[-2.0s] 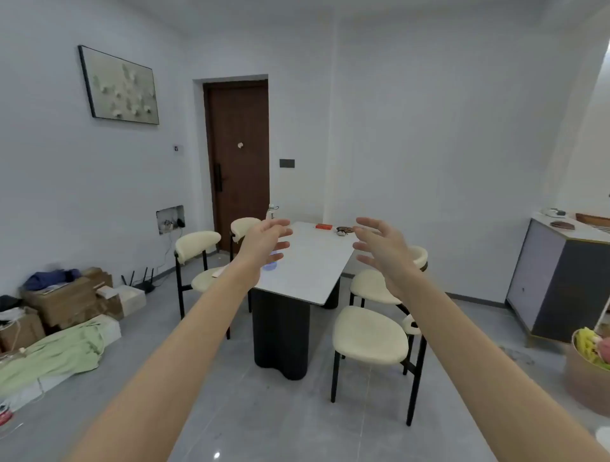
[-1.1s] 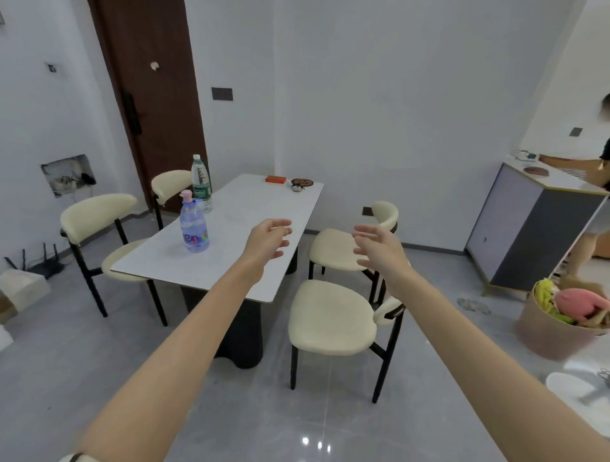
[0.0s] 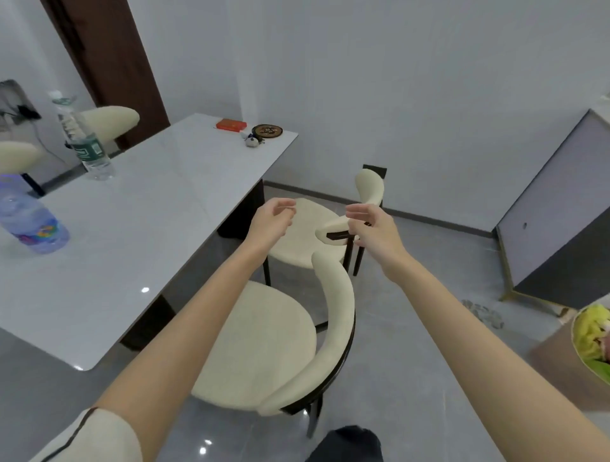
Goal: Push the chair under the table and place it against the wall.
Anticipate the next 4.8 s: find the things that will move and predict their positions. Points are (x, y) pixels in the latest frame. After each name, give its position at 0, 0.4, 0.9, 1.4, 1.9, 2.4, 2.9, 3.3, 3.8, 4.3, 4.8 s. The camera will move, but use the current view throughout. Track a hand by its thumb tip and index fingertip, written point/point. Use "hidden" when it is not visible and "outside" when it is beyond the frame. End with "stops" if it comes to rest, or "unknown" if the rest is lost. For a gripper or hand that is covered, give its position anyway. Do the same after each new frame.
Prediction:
cream chair with black legs: (315, 231) (315, 231) (315, 231) (306, 235) (306, 247) (313, 246) (341, 230) (353, 222) (353, 221) (362, 213) (373, 199)
left hand: (289, 210)/(296, 201) (347, 189)/(347, 185) (364, 192)/(358, 190) (374, 207)/(359, 198) (352, 222)/(344, 216) (368, 216)/(361, 210) (418, 185)/(406, 180) (427, 183)/(413, 177) (426, 191)/(411, 191) (433, 171)/(418, 174) (439, 148)/(421, 152)
right hand: (352, 222)/(346, 208) (390, 197)/(381, 190) (399, 183)/(388, 181) (398, 188)/(380, 185) (377, 205)/(361, 207) (384, 197)/(372, 201) (411, 167)/(405, 173) (422, 164)/(410, 168) (424, 177)/(415, 181) (424, 159)/(416, 162) (429, 137)/(417, 136)

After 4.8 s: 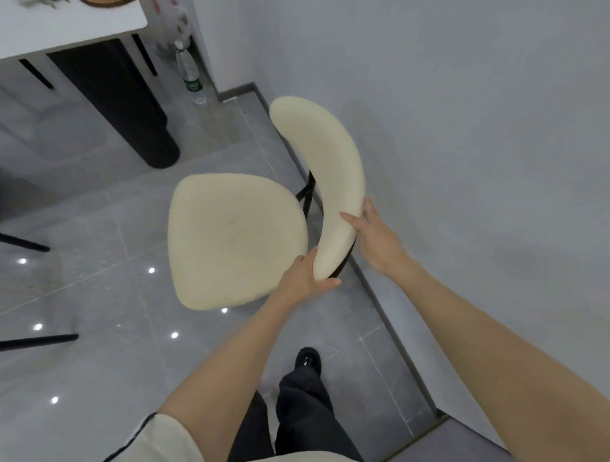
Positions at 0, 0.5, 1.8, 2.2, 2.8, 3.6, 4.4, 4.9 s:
cream chair with black legs: (262, 233) (259, 219) (298, 210) (303, 209) (284, 208) stops
cream chair with black legs: (29, 341) (29, 341) (29, 341) (29, 341) (29, 341) (29, 341) outside outside
left hand: (341, 280)/(320, 246) (296, 211)/(304, 196) (362, 95)/(358, 109) (367, 95)/(356, 109) (282, 139)/(279, 131) outside outside outside
right hand: (361, 234)/(344, 210) (330, 239)/(363, 202) (382, 161)/(390, 157) (380, 160)/(395, 153) (334, 161)/(332, 137) outside outside outside

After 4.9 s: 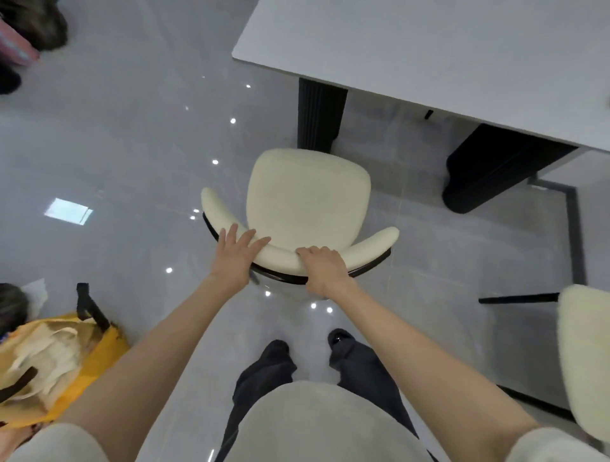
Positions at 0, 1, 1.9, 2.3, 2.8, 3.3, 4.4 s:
cream chair with black legs: (305, 214) (322, 289) outside outside outside outside outside
left hand: (246, 266)/(267, 231) (274, 337)/(294, 322) outside (415, 449)/(432, 439) outside outside outside
right hand: (315, 277)/(301, 251) (352, 370)/(346, 356) outside outside outside outside outside

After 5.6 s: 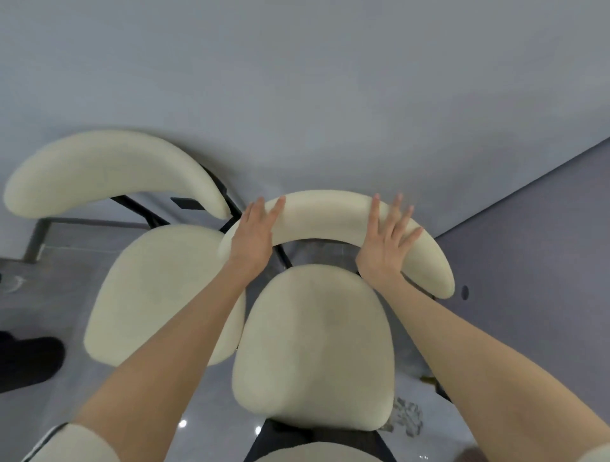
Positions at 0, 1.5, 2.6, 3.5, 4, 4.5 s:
cream chair with black legs: (319, 319) (340, 340) hidden hidden hidden hidden
left hand: (259, 232)/(277, 194) (185, 327)/(168, 296) unknown
right hand: (379, 250)/(378, 196) (275, 269)/(255, 242) unknown

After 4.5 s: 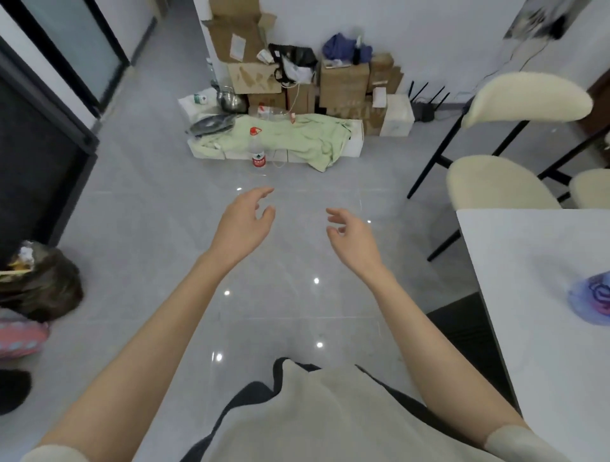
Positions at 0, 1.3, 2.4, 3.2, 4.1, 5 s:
cream chair with black legs: (505, 167) (505, 167) (507, 137) (462, 161) (371, 125) (250, 114)
left hand: (271, 206)/(272, 186) (472, 40)/(479, 40) (498, 66)/(521, 75) (430, 111)/(444, 120) (314, 97)/(330, 103) (200, 97)/(215, 103)
right hand: (331, 228)/(328, 210) (487, 72)/(495, 71) (479, 94)/(495, 99) (425, 141)/(441, 142) (305, 128)/(323, 125) (193, 130)/(209, 128)

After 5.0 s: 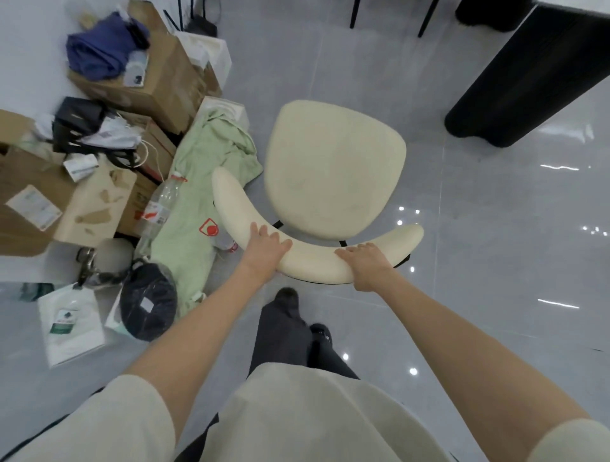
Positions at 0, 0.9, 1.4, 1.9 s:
cream chair with black legs: (329, 186) (288, 306) (279, 321) (304, 326)
left hand: (270, 263)/(286, 239) (238, 374)/(253, 350) (240, 396)/(254, 359) (322, 353)/(323, 334)
right hand: (356, 277)/(339, 254) (333, 383)/(312, 353) (328, 401)/(310, 365) (407, 371)/(395, 334)

